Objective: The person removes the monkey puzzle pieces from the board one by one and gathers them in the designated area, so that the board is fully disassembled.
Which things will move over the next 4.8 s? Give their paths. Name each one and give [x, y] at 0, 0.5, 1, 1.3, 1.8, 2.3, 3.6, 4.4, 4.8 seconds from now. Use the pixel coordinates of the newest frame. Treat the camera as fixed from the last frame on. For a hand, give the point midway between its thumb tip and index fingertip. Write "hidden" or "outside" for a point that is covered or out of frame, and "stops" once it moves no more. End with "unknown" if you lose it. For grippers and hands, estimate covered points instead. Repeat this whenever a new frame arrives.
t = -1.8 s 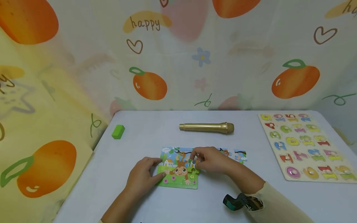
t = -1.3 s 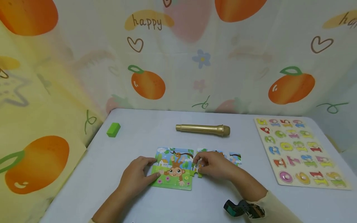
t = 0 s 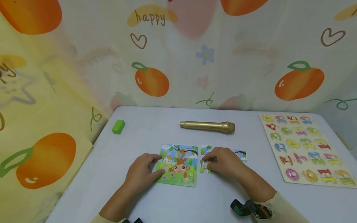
right hand: [202, 163] [203, 163] [199, 161] [189, 158] [176, 159] [175, 160] [177, 159] [176, 158] [174, 155]

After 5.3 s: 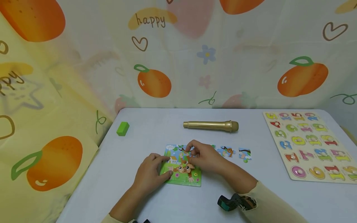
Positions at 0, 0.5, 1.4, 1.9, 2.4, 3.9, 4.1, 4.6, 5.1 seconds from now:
puzzle piece with monkey's forehead and eye: [189, 165] [207, 166] [227, 169] [228, 167] [229, 170] hidden hidden hidden hidden
left hand: [168, 165] [167, 166] [167, 165] [167, 165] [167, 165] [181, 167] stops
right hand: [185, 155] [202, 156] [221, 159] [224, 161] [224, 162] [200, 156] [193, 157] [187, 161] [189, 164]

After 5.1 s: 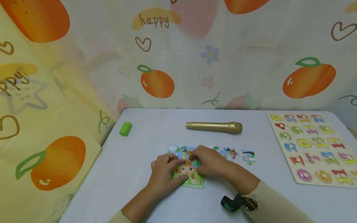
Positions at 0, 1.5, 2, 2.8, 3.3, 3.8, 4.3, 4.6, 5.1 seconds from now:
puzzle piece with monkey's eye and ear: [195, 167] [195, 166] [219, 167] [250, 171] [252, 172] stops
left hand: [183, 169] [183, 168] [183, 168] [183, 168] [183, 168] [183, 168] [182, 168] [178, 167] [169, 171]
right hand: [191, 165] [194, 161] [215, 164] [244, 167] [245, 169] [246, 171] [243, 168] [232, 169] [206, 167]

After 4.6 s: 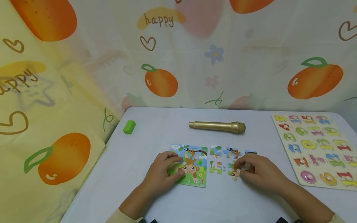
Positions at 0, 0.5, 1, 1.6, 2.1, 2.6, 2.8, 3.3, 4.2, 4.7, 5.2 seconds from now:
green corner puzzle piece with flowers: hidden [172, 175] [172, 175] [172, 175] [172, 175] [172, 175] [172, 175] [173, 173] [175, 171] [188, 168] [207, 176]
left hand: [180, 165] [171, 170] stops
right hand: [234, 169] [208, 167] [180, 169] [173, 169] [175, 168] [175, 168] [175, 168] [175, 168] [174, 164] [186, 160] [205, 169]

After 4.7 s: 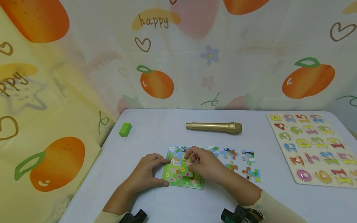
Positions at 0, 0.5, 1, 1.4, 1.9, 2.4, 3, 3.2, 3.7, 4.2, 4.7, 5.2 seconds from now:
green corner puzzle piece with flowers: [186, 170] [205, 177] [215, 184] [214, 185] [213, 187] stops
left hand: [167, 172] [167, 172] [167, 172] [167, 172] [167, 172] [170, 173] [174, 174] stops
right hand: [184, 162] [203, 170] [211, 177] [210, 179] [210, 180] [208, 174] [190, 169] [183, 169] [176, 174] [182, 174] stops

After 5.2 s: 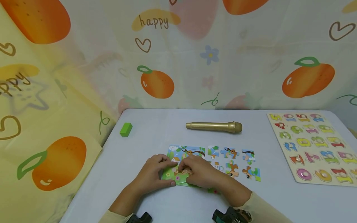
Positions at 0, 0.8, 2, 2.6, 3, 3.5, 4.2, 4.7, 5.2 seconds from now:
green edge puzzle piece with pink flower: [182, 178] [182, 177] [201, 176] [225, 179] [232, 188] stops
left hand: [174, 173] [174, 173] [174, 173] [174, 173] [174, 173] [174, 173] [174, 173] [183, 175] [184, 175]
right hand: [182, 174] [180, 174] [199, 170] [223, 174] [229, 183] [228, 186] [228, 180] [213, 173] [193, 170]

